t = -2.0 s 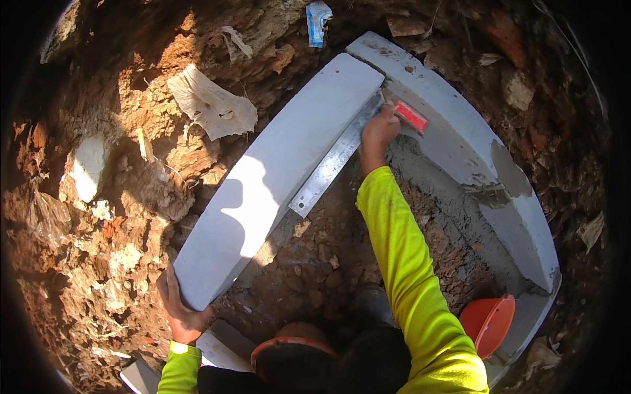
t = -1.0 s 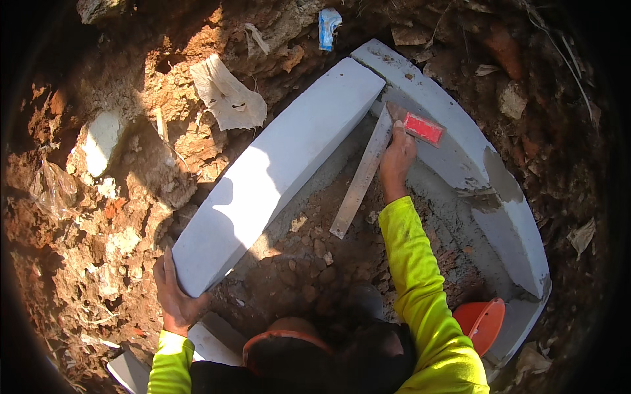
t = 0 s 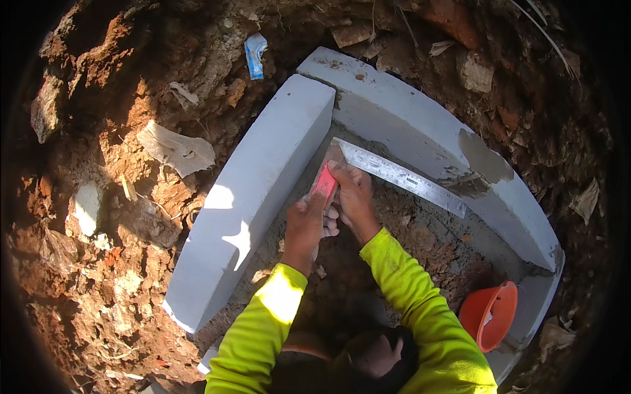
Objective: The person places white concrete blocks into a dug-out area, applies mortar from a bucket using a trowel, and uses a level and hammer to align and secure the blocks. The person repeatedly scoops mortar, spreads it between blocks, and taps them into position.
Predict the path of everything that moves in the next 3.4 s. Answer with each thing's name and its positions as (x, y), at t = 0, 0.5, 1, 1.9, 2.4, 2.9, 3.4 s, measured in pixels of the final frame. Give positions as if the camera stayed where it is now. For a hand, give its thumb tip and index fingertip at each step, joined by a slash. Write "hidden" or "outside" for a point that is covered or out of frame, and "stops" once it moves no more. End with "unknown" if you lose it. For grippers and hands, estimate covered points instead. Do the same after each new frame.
steel try square with red handle: (380, 167) (384, 129) (384, 130) (405, 187) (323, 200) (321, 169) (307, 163)
left hand: (322, 194)/(328, 200) (191, 316)/(157, 281) (206, 318)/(165, 278) (207, 316)/(167, 278) (295, 274)/(280, 252) (297, 214)/(306, 221) (257, 318)/(252, 305)
right hand: (336, 161)/(327, 168) (332, 115)/(329, 122) (332, 112)/(326, 119) (340, 171)/(349, 165) (358, 178)/(368, 162) (352, 151)/(341, 160) (335, 120)/(331, 128)

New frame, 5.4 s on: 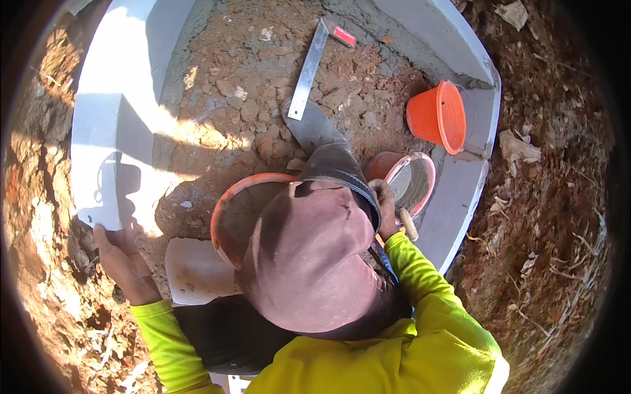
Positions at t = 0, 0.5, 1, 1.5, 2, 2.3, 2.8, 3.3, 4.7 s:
red claw hammer: hidden hidden hidden (267, 190) (179, 243) (172, 256) (174, 194) (215, 216) outside
left hand: (97, 222)/(106, 210) (101, 213)/(109, 202) (112, 203)/(119, 190) (141, 237)/(89, 242) (141, 174)/(124, 191) (139, 173)/(120, 198) (146, 173)/(124, 195) (121, 195)/(128, 188) (124, 203)/(122, 199)
right hand: (367, 192)/(368, 189) (349, 233)/(351, 236) (396, 275)/(393, 272) (321, 204)/(314, 170) (203, 255)/(192, 236) (197, 257)/(187, 237) (210, 223)/(208, 205) (263, 228)/(248, 199) outside

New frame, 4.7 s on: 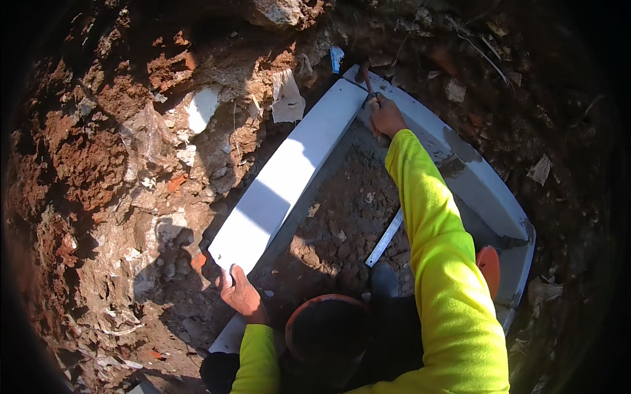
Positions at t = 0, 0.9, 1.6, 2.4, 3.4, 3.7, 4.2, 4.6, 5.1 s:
red claw hammer: (371, 92) (388, 90) (375, 88) (366, 229) (366, 229) (366, 229) (366, 229) (366, 229) (384, 220)
metal nail: hidden hidden hidden hidden hidden hidden (477, 244) (377, 195) (343, 95)
left hand: (235, 265)/(230, 261) (261, 242)/(238, 225) (298, 177)/(303, 152) (281, 170)/(288, 143) (289, 185)/(295, 154) (288, 188)/(294, 155) (352, 204)/(360, 185) (372, 198)/(375, 191) (339, 94)/(339, 91)
right hand: (372, 99)/(373, 99) (391, 105)/(392, 92) (382, 101)/(381, 90) (451, 243)/(450, 239) (460, 295)/(461, 297) (458, 291)/(457, 292) (481, 253)/(479, 255) (378, 224)/(377, 211) (384, 234)/(381, 218)

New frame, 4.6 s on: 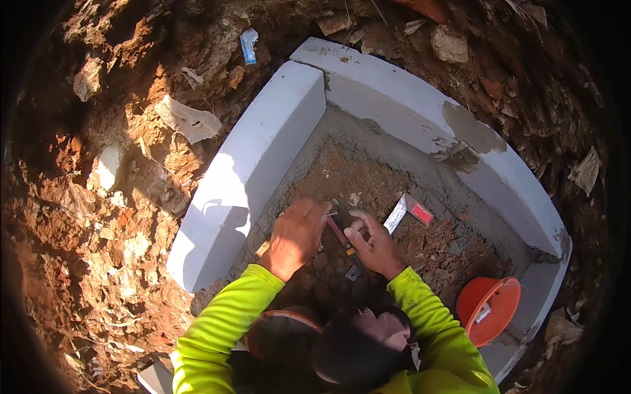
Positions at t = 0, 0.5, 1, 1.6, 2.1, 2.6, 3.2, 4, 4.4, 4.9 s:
red claw hammer: (340, 236) (361, 235) (351, 133) (328, 100) (327, 99) (328, 97) (323, 103) (331, 83) (348, 201) (350, 248)
metal nail: (330, 214) (286, 84) (299, 78) hidden hidden hidden hidden hidden hidden hidden
left hand: (323, 218)/(328, 208) (280, 85)/(281, 80) (296, 81)/(296, 75) (298, 85)/(299, 78) (297, 84)/(299, 77) (294, 88)/(298, 76) (261, 73)/(266, 64) (264, 73)/(266, 64) (281, 115)/(283, 97) (285, 223)/(285, 203)
right hand: (348, 242)/(351, 225) (361, 251)/(361, 231) (360, 158)/(361, 131) (351, 126)/(340, 99) (352, 124)/(340, 101) (351, 123)/(338, 97) (347, 121)/(335, 97) (345, 103)/(341, 85) (355, 221)/(354, 201) (500, 305)/(496, 305)

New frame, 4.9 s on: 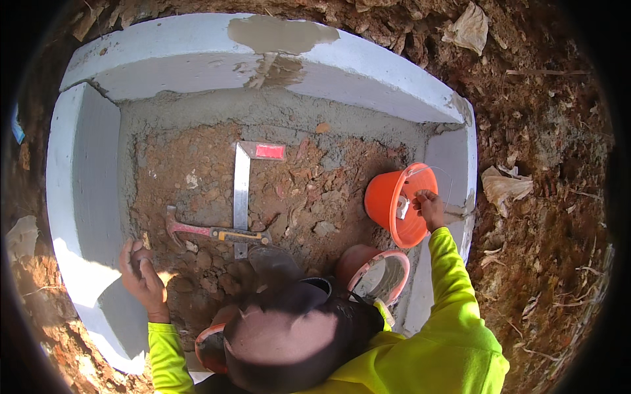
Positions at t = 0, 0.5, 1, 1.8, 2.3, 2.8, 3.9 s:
red claw hammer: (215, 232) (215, 232) (215, 232) (215, 232) (215, 232) (211, 233) (70, 124)
metal nail: hidden hidden hidden hidden (158, 216) (55, 162) hidden
left hand: (141, 258)/(128, 238) (130, 265)/(115, 245) (134, 273)/(119, 254) (162, 272)/(155, 255) (165, 219)/(154, 202) (57, 165)/(56, 160) (63, 110)/(60, 108)
right hand: (416, 193)/(412, 195) (390, 198)/(392, 198) (383, 212)/(382, 212) (416, 220)/(419, 217) (185, 225)/(180, 205) (232, 244)/(226, 222) (99, 132)/(86, 107)

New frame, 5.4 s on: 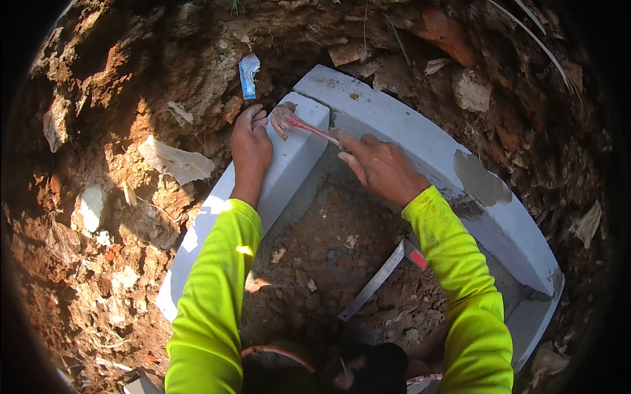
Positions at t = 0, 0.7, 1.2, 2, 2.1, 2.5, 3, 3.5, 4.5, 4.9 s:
steel try square with red handle: (382, 274) (382, 274) (382, 274) (382, 274) (382, 274) (382, 276) (408, 285) stops
red claw hammer: (323, 136) (319, 135) (327, 121) (394, 257) (427, 310) (421, 318) stops
large orange mortar bucket: (276, 366) (276, 366) (276, 366) (276, 366) (276, 366) (281, 375) (271, 371) (248, 345) (240, 357) (245, 365)
wooden-handled trowel: hidden hidden hidden hidden hidden hidden hidden outside outside (313, 354)
left hand: (274, 128)/(265, 108) (286, 177)/(268, 136) (287, 175)/(268, 134) (277, 204)/(269, 165) (286, 309)/(293, 282) (255, 362)/(259, 347) (245, 350)/(246, 346) (212, 320)/(212, 318) (220, 319)/(225, 316) (221, 333)/(223, 332)
right hand: (349, 164)/(345, 141) (344, 153)/(339, 130) (343, 142)/(342, 122) (404, 281)/(409, 262) (429, 322)/(436, 308) (422, 262)/(430, 244) (425, 315)/(429, 305) outside outside (344, 386)/(349, 374)

